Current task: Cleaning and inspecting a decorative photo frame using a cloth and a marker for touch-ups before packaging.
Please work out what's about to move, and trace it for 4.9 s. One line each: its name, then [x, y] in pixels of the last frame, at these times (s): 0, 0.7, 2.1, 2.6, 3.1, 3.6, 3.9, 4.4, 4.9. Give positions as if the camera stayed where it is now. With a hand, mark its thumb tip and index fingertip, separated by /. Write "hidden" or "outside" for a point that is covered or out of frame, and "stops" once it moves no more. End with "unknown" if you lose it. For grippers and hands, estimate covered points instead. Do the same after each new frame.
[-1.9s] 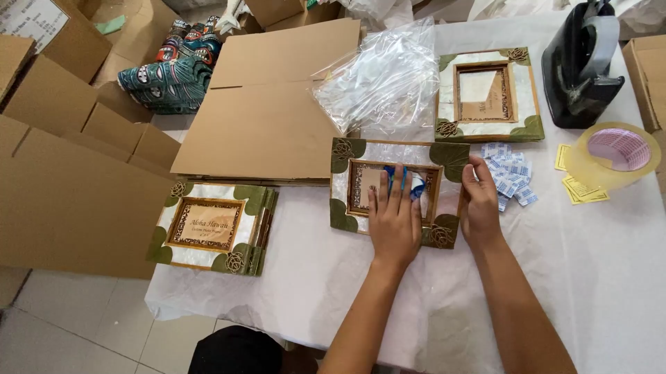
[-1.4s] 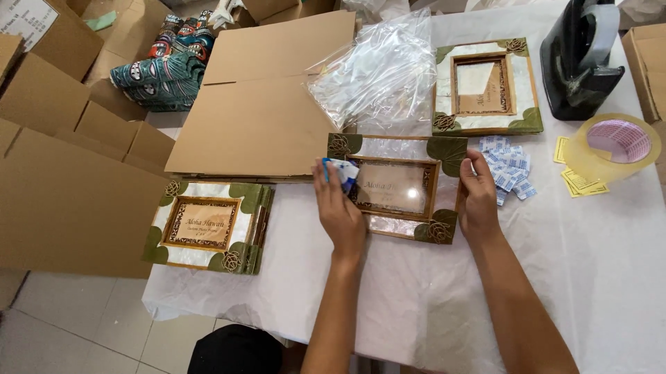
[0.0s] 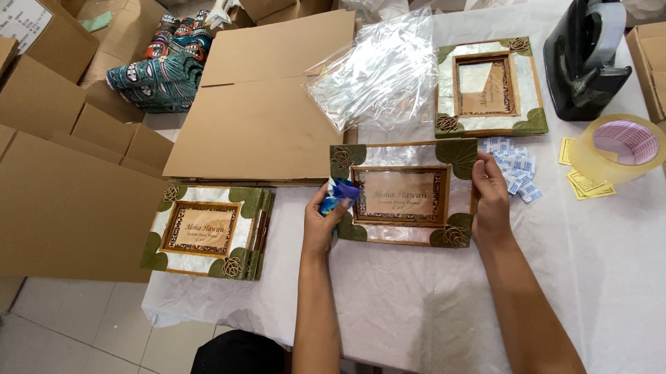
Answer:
blue patterned cloth: [339, 195] [338, 197] [310, 208] [328, 200] [339, 207] [339, 207] [334, 194] [335, 184] [336, 218]
left hand: [351, 200]/[338, 179] [349, 205]/[338, 184] [299, 198]/[306, 194] [332, 193]/[317, 172] [341, 215]/[345, 197] [339, 216]/[347, 197] [335, 203]/[345, 183] [337, 194]/[346, 176] [336, 229]/[346, 213]

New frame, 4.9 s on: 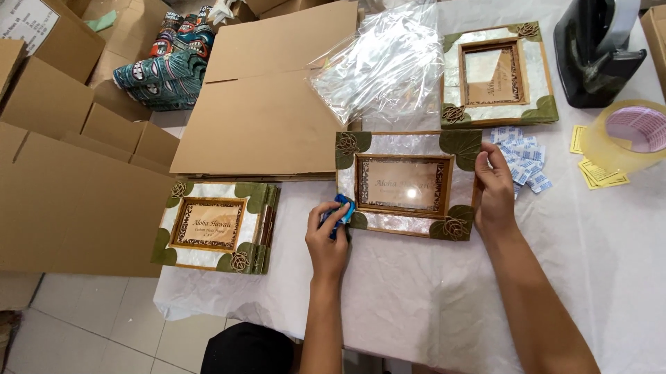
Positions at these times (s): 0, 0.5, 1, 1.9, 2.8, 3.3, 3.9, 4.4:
blue patterned cloth: [339, 210] [343, 221] [342, 199] [343, 221] [348, 228] [344, 226] [345, 208] [337, 165]
left hand: [340, 221]/[349, 204] [348, 229]/[352, 215] [344, 199]/[348, 189] [345, 227]/[349, 222] [348, 231]/[348, 218] [345, 227]/[345, 219] [344, 211]/[349, 202] [340, 169]/[341, 160]

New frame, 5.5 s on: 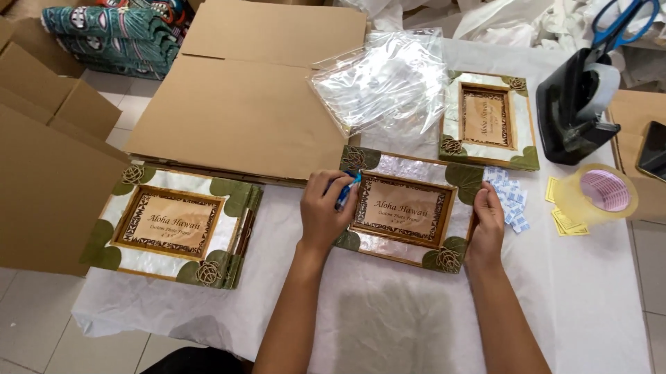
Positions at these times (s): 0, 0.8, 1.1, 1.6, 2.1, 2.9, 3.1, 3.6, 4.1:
pearl photo frame with green leaf corners: [405, 209] [404, 210] [403, 208] [403, 209] [401, 208] [401, 209] [400, 211] [401, 214] [398, 220]
blue patterned cloth: [348, 188] [343, 189] [343, 193] [347, 166] [356, 169] [369, 195] [362, 206] [355, 223] [353, 228]
left hand: [356, 185]/[354, 181] [349, 193]/[352, 183] [347, 198]/[353, 189] [350, 173]/[356, 159] [359, 170]/[367, 154] [391, 193]/[388, 169] [333, 196]/[322, 171] [359, 222]/[332, 195] [357, 230]/[333, 207]
right hand: [488, 195]/[481, 184] [485, 193]/[480, 181] [487, 193]/[480, 183] [485, 192]/[477, 181] [485, 192]/[476, 180] [484, 193]/[472, 181] [483, 194]/[471, 183] [478, 190]/[465, 180] [466, 195]/[456, 188]

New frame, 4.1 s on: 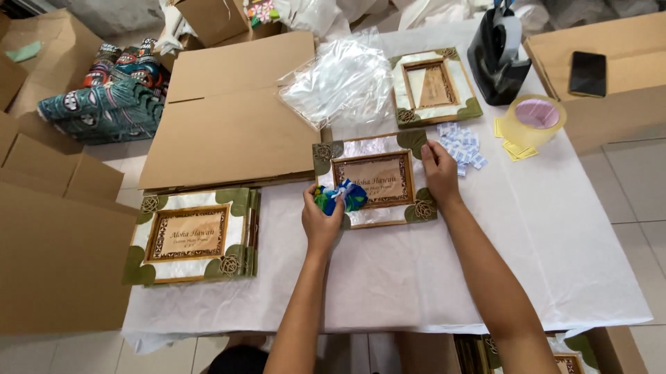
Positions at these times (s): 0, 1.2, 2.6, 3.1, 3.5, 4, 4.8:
pearl photo frame with green leaf corners: [375, 181] [369, 181] [394, 185] [397, 187] [396, 184] [393, 181] [392, 179]
blue patterned cloth: [340, 197] [340, 196] [350, 202] [371, 204] [355, 212] [411, 188] [399, 193]
left hand: [344, 198]/[319, 186] [342, 195]/[318, 185] [342, 171]/[338, 162] [335, 178]/[336, 170] [336, 172]/[336, 169] [335, 168]/[333, 168] [335, 167]/[335, 164]
right hand: [423, 143]/[415, 142] outside [364, 205]/[357, 208] [374, 208]/[372, 204] [355, 217]/[345, 213] [419, 190]/[407, 192] [404, 197]/[391, 194]

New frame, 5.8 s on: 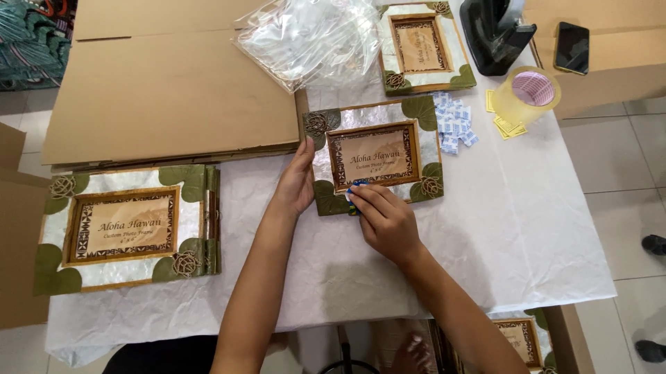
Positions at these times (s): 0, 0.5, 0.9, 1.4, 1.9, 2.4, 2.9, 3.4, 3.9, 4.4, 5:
blue patterned cloth: [356, 195] [366, 197] [368, 196] [367, 201] [371, 192] [348, 187] [381, 186] [382, 185] [360, 190] [380, 192] [376, 186]
right hand: [361, 202]/[346, 196] [371, 204]/[357, 197] [376, 202]/[360, 195] [375, 207]/[359, 200] [368, 208]/[359, 198] [348, 198]/[336, 187] [386, 191]/[374, 178] [389, 195]/[375, 182] [361, 201]/[346, 185] [383, 193]/[374, 179] [370, 196]/[361, 179]

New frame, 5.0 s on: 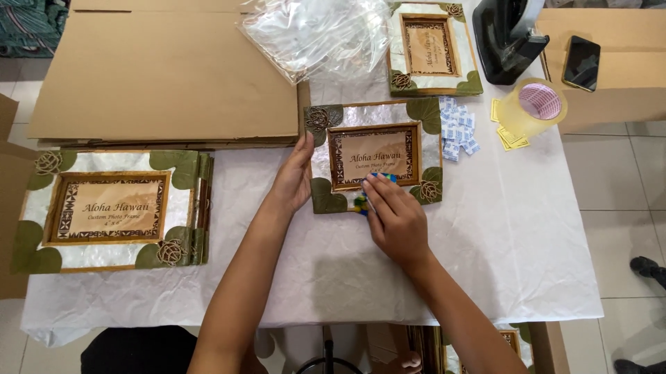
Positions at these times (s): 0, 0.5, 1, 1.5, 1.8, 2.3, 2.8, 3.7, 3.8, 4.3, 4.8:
blue patterned cloth: [375, 190] [380, 193] [397, 191] [387, 196] [391, 197] [381, 193] [376, 199] [378, 199] [384, 201] [395, 195] [388, 189]
left hand: [310, 136]/[309, 129] [307, 139]/[308, 129] [302, 133]/[300, 125] [302, 130]/[299, 121] [303, 128]/[297, 123] [304, 125]/[297, 124] [301, 130]/[296, 128] [299, 133]/[297, 126] [299, 132]/[297, 124] stops
right hand: [368, 201]/[360, 182] [385, 198]/[373, 184] [397, 197]/[386, 183] [384, 204]/[371, 193] [391, 203]/[378, 196] [376, 207]/[363, 200] [373, 212]/[359, 202] [377, 210]/[362, 200] [385, 209]/[373, 197] [395, 207]/[385, 190] [380, 206]/[379, 175]

